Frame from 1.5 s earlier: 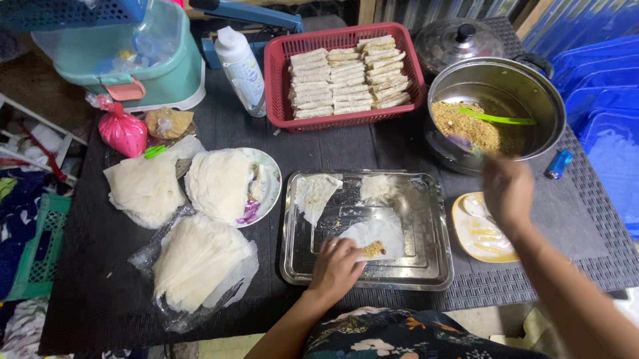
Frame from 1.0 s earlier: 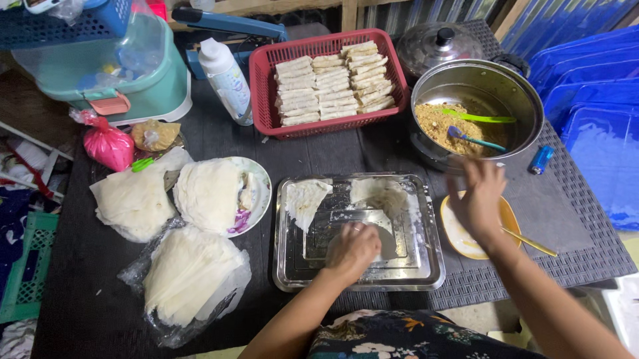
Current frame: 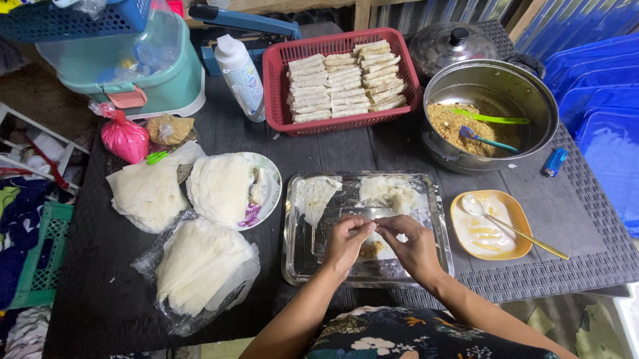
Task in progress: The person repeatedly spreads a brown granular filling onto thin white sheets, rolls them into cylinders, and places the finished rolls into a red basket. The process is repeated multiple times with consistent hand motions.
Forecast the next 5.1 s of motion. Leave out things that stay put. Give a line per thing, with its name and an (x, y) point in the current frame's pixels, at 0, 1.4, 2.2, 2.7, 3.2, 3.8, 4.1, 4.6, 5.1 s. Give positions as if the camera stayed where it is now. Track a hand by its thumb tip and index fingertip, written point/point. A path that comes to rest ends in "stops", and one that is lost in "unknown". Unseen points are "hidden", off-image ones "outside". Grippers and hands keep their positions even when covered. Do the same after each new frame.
left hand: (373, 227)/(374, 227) (358, 260)/(352, 255) (348, 253)/(346, 253) (346, 239)/(344, 238) (359, 251)/(365, 234) (349, 260)/(341, 241) (345, 251)/(333, 242) (353, 247)/(353, 249) (351, 244)/(348, 235)
right hand: (380, 231)/(379, 222) (433, 231)/(421, 206) (393, 264)/(387, 252) (392, 251)/(381, 238) (388, 254)/(378, 235) (381, 266)/(382, 250) (401, 250)/(399, 230) (407, 248)/(399, 231) (396, 241)/(394, 231)

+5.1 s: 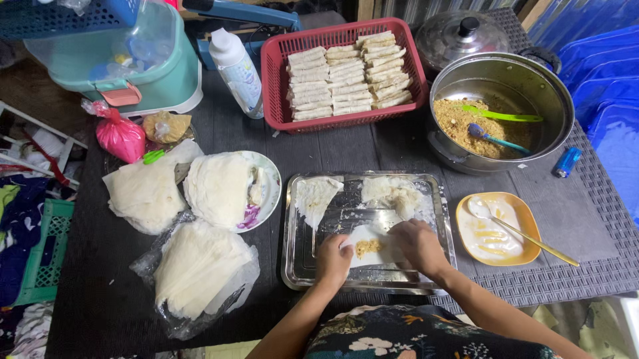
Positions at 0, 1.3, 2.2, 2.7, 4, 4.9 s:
left hand: (350, 246)/(347, 237) (351, 244)/(349, 245) (364, 257)/(367, 238) (356, 242)/(364, 234) (380, 270)/(380, 255) (354, 254)/(344, 245)
right hand: (396, 243)/(394, 233) (391, 260)/(388, 245) (389, 262)/(385, 246) (389, 254)/(372, 238) (392, 248)/(400, 246) (384, 271)/(374, 253)

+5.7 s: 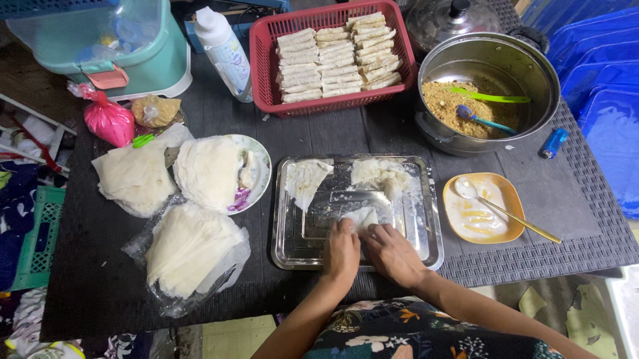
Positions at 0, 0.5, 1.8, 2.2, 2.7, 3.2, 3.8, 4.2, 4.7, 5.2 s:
left hand: (355, 236)/(351, 228) (368, 264)/(358, 247) (370, 257)/(362, 231) (371, 259)/(362, 232) (371, 259)/(361, 236) (369, 261)/(360, 240) (370, 261)/(361, 235) (369, 260)/(360, 238) (368, 259)/(360, 232) (359, 247)/(360, 233)
right hand: (372, 253)/(363, 234) (375, 256)/(370, 229) (383, 232)/(360, 205) (452, 243)/(454, 216) (390, 243)/(376, 214) (375, 241)/(347, 211) (392, 258)/(353, 217) (380, 250)/(337, 216) (390, 239)/(361, 207) (378, 250)/(367, 233)

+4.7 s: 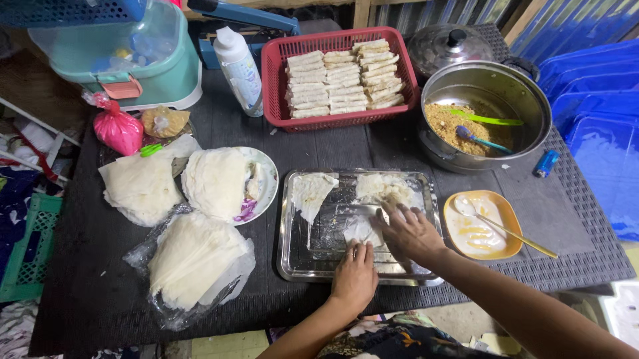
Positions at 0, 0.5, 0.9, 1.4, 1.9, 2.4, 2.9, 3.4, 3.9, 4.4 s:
left hand: (374, 268)/(366, 242) (364, 256)/(365, 243) (362, 249)/(364, 244) (362, 241)/(362, 241) (360, 248)/(360, 243) (357, 241)/(356, 239) (356, 239)/(352, 240) (353, 235)/(353, 235) (352, 232)/(359, 230) (356, 237)/(356, 232)
right hand: (395, 248)/(368, 216) (384, 259)/(373, 242) (378, 253)/(372, 243) (377, 242)/(372, 235) (376, 249)/(367, 241) (380, 250)/(367, 237) (380, 247)/(364, 231) (379, 240)/(368, 229) (378, 239)/(364, 225) (383, 239)/(370, 226)

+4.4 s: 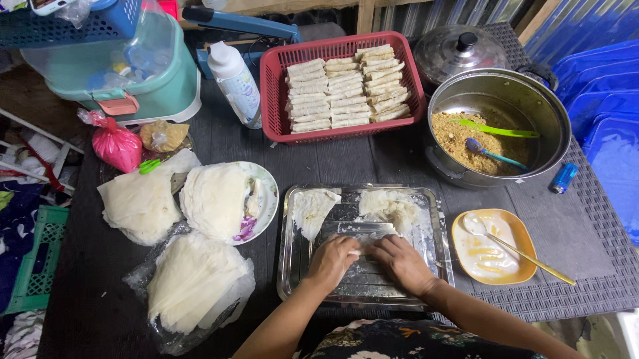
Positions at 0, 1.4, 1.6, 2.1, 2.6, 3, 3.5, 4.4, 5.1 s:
thin white wrapper with filling (spring roll): (362, 251) (362, 236) (358, 234) (355, 204) (343, 107) (334, 70) (338, 76) stops
thin white wrapper sheet: hidden hidden hidden hidden hidden hidden hidden (219, 192) (273, 213)
left hand: (355, 258)/(355, 251) (352, 244)/(352, 235) (353, 242)/(352, 233) (350, 208)/(350, 203) (339, 115)/(336, 111) (331, 75)/(328, 71) (306, 77)/(305, 69) (205, 197)/(197, 189) (257, 193)/(261, 197)
right hand: (383, 261)/(369, 247) (377, 246)/(371, 233) (374, 238)/(368, 226) (366, 205)/(361, 199) (358, 107)/(353, 100) (343, 69)/(342, 65) (343, 67)/(335, 56) (346, 197)/(338, 185) (292, 236)/(282, 198)

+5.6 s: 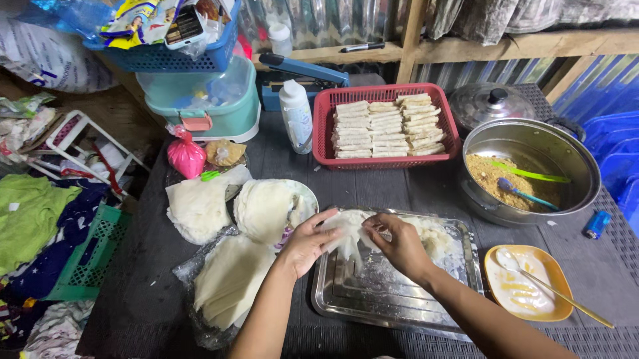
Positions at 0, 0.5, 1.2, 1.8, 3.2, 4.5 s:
blue spoon with teal handle: (526, 195) (526, 195) (526, 195) (522, 197) (527, 188) (433, 275)
thin white wrapper sheet: (351, 233) (397, 225) (402, 255) (407, 280) stops
thin white wrapper sheet: (339, 235) (333, 223) (266, 210) stops
left hand: (336, 231)/(337, 213) (326, 228)/(332, 210) (362, 235)/(363, 247) (390, 280)/(384, 258) (395, 277)/(387, 258) (382, 294)/(381, 292)
right hand: (369, 232)/(368, 224) (413, 211)/(412, 206) (432, 257)/(426, 246) (541, 192)/(543, 192) (539, 195)/(544, 189) (447, 274)/(440, 270)

